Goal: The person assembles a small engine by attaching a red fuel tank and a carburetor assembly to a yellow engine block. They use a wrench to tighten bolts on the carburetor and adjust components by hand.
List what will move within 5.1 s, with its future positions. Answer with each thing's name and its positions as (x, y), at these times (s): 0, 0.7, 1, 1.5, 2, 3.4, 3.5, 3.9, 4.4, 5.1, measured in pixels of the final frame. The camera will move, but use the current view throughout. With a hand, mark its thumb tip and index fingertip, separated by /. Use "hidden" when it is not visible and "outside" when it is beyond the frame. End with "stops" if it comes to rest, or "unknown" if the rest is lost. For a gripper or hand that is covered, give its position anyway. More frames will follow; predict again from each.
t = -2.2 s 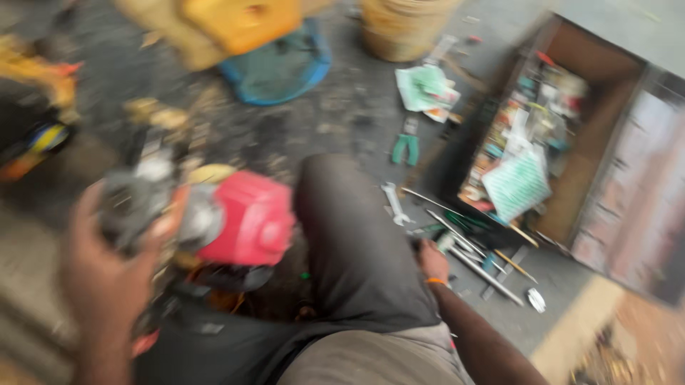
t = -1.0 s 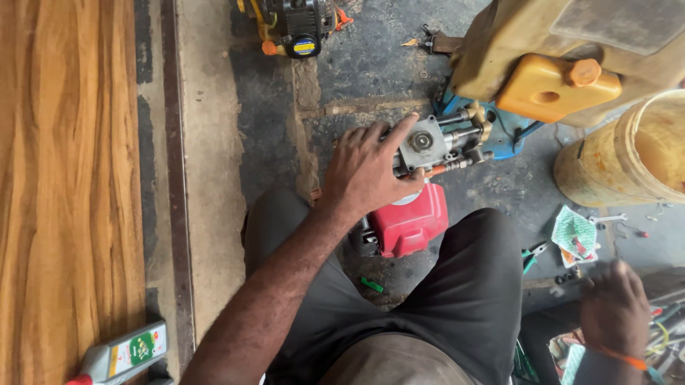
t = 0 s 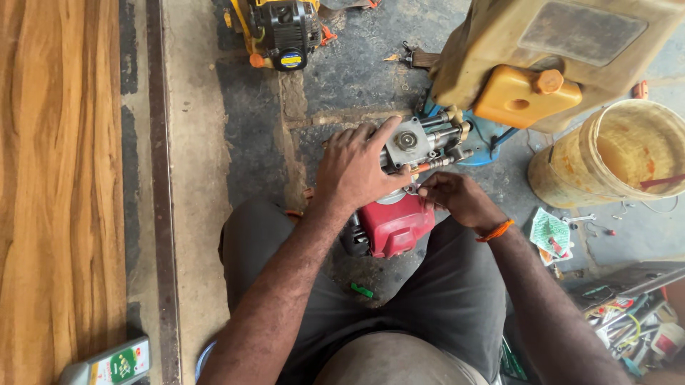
small silver open-end wrench: (424, 190) (406, 221) (425, 190) (422, 180) (423, 185) (372, 212) (395, 211) (426, 190) (425, 186) (431, 217)
left hand: (404, 169)/(395, 114) (405, 170)/(395, 112) (405, 167)/(397, 112) (404, 168)/(394, 111) (405, 170)/(391, 113) (402, 164)/(386, 110) (401, 165)/(385, 112) (405, 167)/(388, 112) (407, 166)/(389, 111) (419, 185)/(395, 109)
right hand: (422, 192)/(422, 196) (409, 212)/(402, 214) (428, 192)/(421, 194) (420, 183)/(424, 176) (419, 188)/(432, 194) (388, 200)/(380, 206) (401, 207)/(391, 212) (426, 191)/(427, 193) (422, 189)/(425, 192) (420, 199)/(417, 219)

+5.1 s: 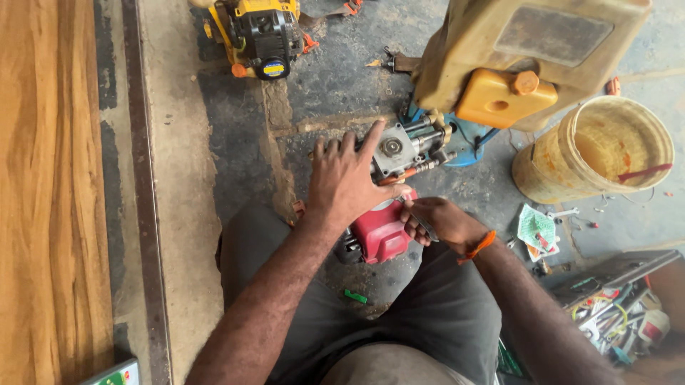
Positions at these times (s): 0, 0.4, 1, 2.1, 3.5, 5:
small engine with red cover and metal pump assembly: (385, 196) (386, 192) (386, 192) (388, 192) (386, 181) (385, 186)
small silver open-end wrench: (421, 219) (402, 210) (411, 207) (408, 194) (420, 226) (369, 224)
left hand: (407, 189)/(379, 116) (404, 187)/(376, 122) (404, 186)/(379, 120) (407, 185)/(363, 113) (409, 171)/(347, 122) (397, 173)/(342, 126)
right hand: (409, 202)/(407, 222) (403, 205)/(395, 219) (418, 205)/(414, 224) (408, 197)/(406, 202) (426, 228)/(411, 232) (370, 229)/(359, 223)

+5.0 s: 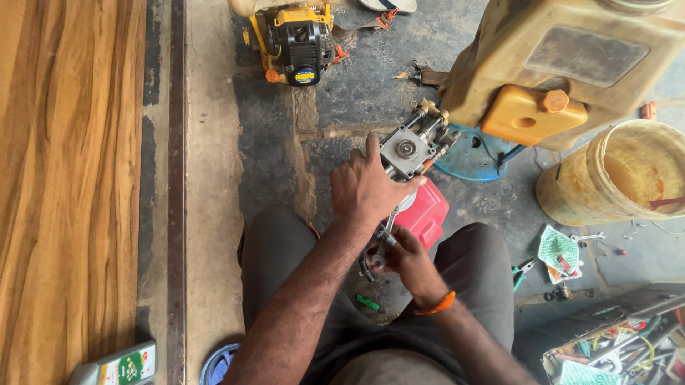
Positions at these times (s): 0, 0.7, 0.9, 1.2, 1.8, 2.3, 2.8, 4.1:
small silver open-end wrench: (387, 231) (413, 226) (410, 226) (384, 228) (414, 225) (422, 213) stops
right hand: (388, 236)/(378, 230) (422, 231)/(408, 237) (416, 231)/(404, 237) (375, 240)/(369, 233) (427, 231)/(414, 238) (429, 208)/(424, 219) (424, 208)/(421, 219) (435, 217)/(428, 233)

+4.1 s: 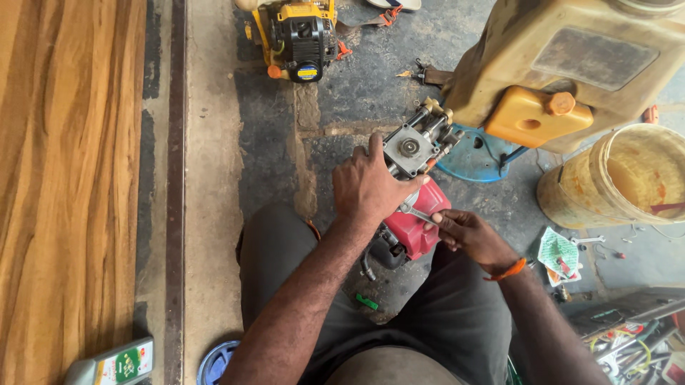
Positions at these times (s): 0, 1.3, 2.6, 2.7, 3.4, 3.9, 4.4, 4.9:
small silver open-end wrench: (424, 217) (420, 211) (381, 234) (383, 240) (414, 237) (423, 212) (422, 208) (412, 227)
right hand: (436, 218)/(429, 233) (427, 207)/(429, 222) (369, 251)/(358, 248) (374, 252)/(365, 254) (430, 245)/(419, 253) (436, 211)/(433, 224) (431, 205)/(435, 220) (421, 233)/(411, 247)

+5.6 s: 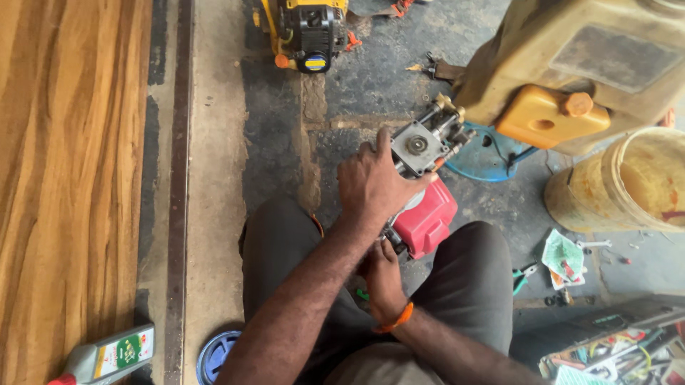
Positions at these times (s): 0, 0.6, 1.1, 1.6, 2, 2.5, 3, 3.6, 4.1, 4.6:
small silver open-end wrench: (384, 234) (427, 229) (417, 226) (384, 232) (388, 251) (427, 215) (426, 208) (418, 224) (412, 222) (390, 228)
right hand: (376, 243)/(363, 242) (437, 240)/(422, 253) (426, 232)/(412, 248) (376, 244)/(368, 236) (384, 260)/(373, 264) (441, 218)/(432, 236) (435, 206)/(434, 226) (424, 226)/(416, 242) (418, 228)/(411, 243) (384, 239)/(371, 243)

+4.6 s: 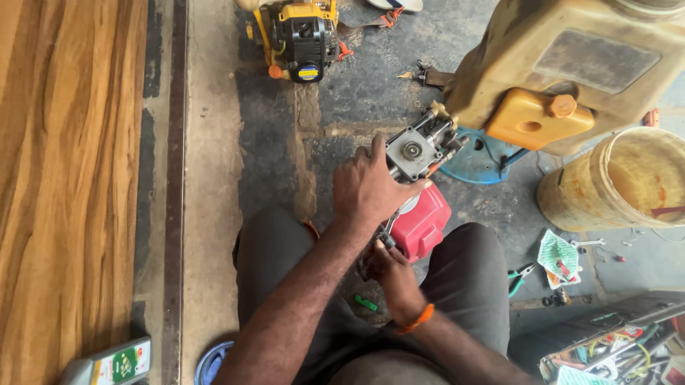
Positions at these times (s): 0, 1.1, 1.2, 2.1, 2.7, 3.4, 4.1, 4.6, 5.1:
small silver open-end wrench: (385, 232) (407, 228) (398, 227) (374, 255) (418, 226) (409, 225) (385, 228) (406, 242) (410, 223)
right hand: (379, 243)/(367, 248) (415, 233)/(407, 250) (403, 239)/(392, 242) (374, 266)/(365, 269) (430, 237)/(431, 257) (420, 236)/(410, 250) (385, 229)/(370, 233) (418, 247)/(405, 258) (416, 222)/(408, 237)

